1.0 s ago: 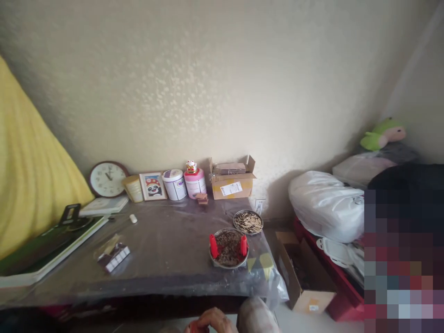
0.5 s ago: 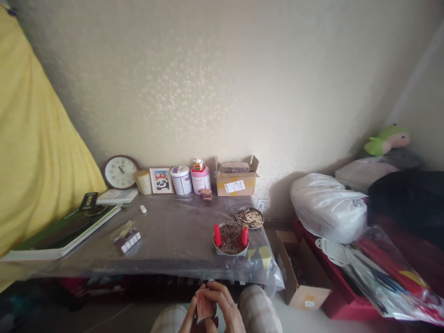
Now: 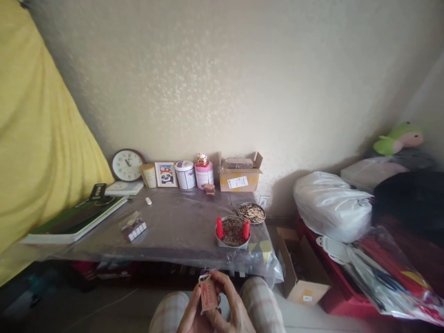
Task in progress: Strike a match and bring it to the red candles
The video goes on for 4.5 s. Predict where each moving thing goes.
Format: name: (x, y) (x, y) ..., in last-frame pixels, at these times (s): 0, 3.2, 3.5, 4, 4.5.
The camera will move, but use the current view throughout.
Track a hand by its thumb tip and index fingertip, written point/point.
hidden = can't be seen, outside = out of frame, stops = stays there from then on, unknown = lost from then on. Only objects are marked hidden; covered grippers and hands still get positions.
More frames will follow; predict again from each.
small red matchbox: (209, 294) (215, 316) (216, 315) (217, 312) (214, 306)
wooden matchstick: hidden hidden (220, 293) (227, 276) (230, 274)
left hand: (202, 289)/(208, 282) (209, 299)/(215, 285) (209, 298)/(214, 284) (209, 301)/(214, 285) (211, 327)/(210, 284)
right hand: (209, 307)/(211, 275) (233, 298)/(224, 302) (233, 294)/(223, 298) (230, 277)/(231, 278) (237, 270)/(237, 271)

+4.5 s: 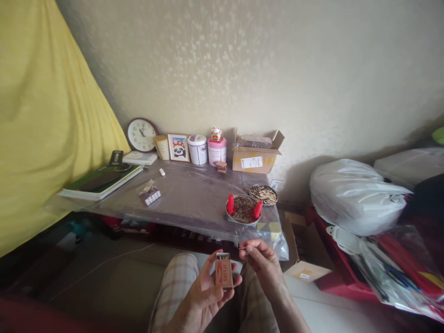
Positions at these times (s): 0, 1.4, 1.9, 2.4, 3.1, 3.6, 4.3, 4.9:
small red matchbox: (224, 272) (226, 253) (230, 252) (234, 252) (233, 254) (231, 252) (228, 252) (217, 252)
wooden matchstick: (241, 248) (234, 249) (238, 246) (243, 245) (250, 263) (245, 246) (249, 237) (255, 233)
left hand: (221, 289)/(221, 253) (224, 256)/(225, 250) (227, 255)/(228, 248) (230, 255)/(231, 249) (229, 255)/(230, 251) (227, 254)/(230, 250) (225, 253)/(227, 250) (213, 256)/(215, 251)
right hand: (249, 246)/(247, 247) (241, 256)/(238, 251) (247, 259)/(241, 254) (256, 256)/(248, 254) (258, 270)/(251, 266) (256, 253)/(254, 251) (254, 243)/(250, 240) (264, 241)/(261, 242)

